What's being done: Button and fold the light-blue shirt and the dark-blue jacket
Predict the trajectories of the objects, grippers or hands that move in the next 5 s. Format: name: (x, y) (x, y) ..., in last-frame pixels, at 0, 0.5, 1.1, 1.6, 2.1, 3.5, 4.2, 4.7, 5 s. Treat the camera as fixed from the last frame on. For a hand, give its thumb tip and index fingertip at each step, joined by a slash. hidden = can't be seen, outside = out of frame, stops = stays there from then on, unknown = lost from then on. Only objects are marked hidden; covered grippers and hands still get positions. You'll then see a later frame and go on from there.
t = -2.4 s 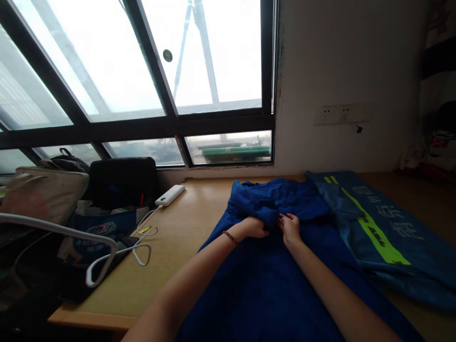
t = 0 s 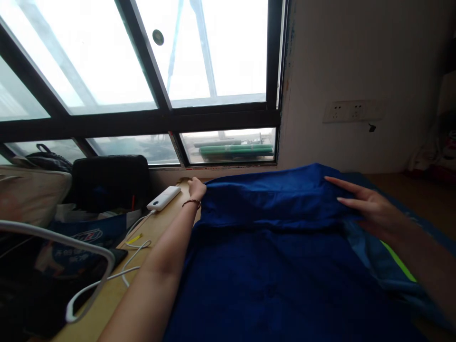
dark-blue jacket: (274, 261) (268, 263) (269, 267) (269, 266) (267, 258) (277, 274) (274, 282) (272, 287) (275, 292)
left hand: (208, 186)/(204, 182) (230, 211)/(223, 201) (264, 207)/(260, 195) (226, 210)/(222, 201) (216, 196)/(211, 194) (184, 241)/(185, 232) (166, 289)/(182, 282) (148, 325)/(170, 316) (134, 324)/(153, 322)
right hand: (340, 201)/(332, 182) (325, 209)/(315, 200) (289, 202)/(290, 190) (304, 206)/(307, 198) (309, 194)/(314, 195) (372, 271)/(363, 248) (397, 311)/(363, 293) outside/(383, 339) outside

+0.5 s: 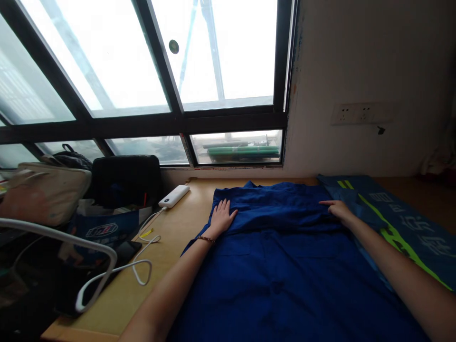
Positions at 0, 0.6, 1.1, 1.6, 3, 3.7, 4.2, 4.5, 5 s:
dark-blue jacket: (274, 261) (275, 265) (275, 265) (272, 257) (283, 270) (281, 277) (278, 281) (281, 286) (276, 282)
left hand: (237, 210)/(231, 200) (271, 206)/(266, 195) (234, 209)/(229, 200) (224, 194)/(219, 193) (195, 235)/(196, 227) (180, 278)/(194, 272) (163, 309)/(182, 303) (151, 308)/(167, 307) (238, 222)/(239, 212)
right hand: (331, 210)/(321, 201) (295, 202)/(296, 190) (310, 207)/(313, 199) (315, 195)/(320, 196) (379, 272)/(370, 249) (405, 310)/(369, 292) outside/(390, 338) outside (309, 235)/(310, 222)

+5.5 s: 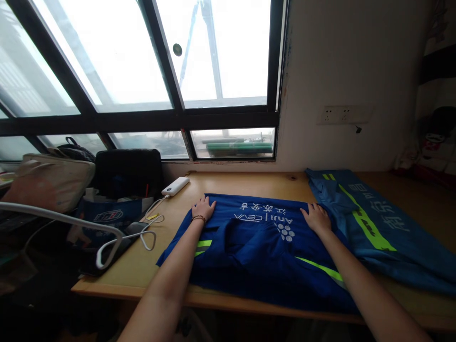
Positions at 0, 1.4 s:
dark-blue jacket: (260, 247) (290, 250)
left hand: (216, 201)/(210, 197) (234, 213)/(247, 204)
right hand: (304, 209)/(309, 206) (280, 312)/(271, 280)

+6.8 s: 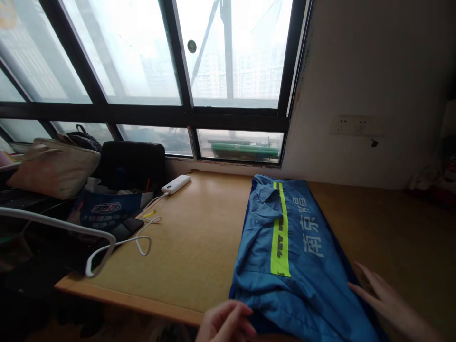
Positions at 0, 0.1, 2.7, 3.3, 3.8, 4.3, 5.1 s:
light-blue shirt with neon stripe: (289, 247) (292, 248) (377, 253) stops
left hand: (238, 296)/(243, 305) (232, 274)/(231, 268) (356, 331)/(338, 288) (263, 235)/(265, 212) (260, 242)/(265, 241) (262, 252)/(269, 244) unknown
right hand: (353, 282)/(351, 265) (367, 299)/(362, 290) (386, 205)/(387, 208) (248, 251)/(254, 220) (244, 247)/(240, 233) (243, 251)/(239, 236) (252, 241)/(248, 234)

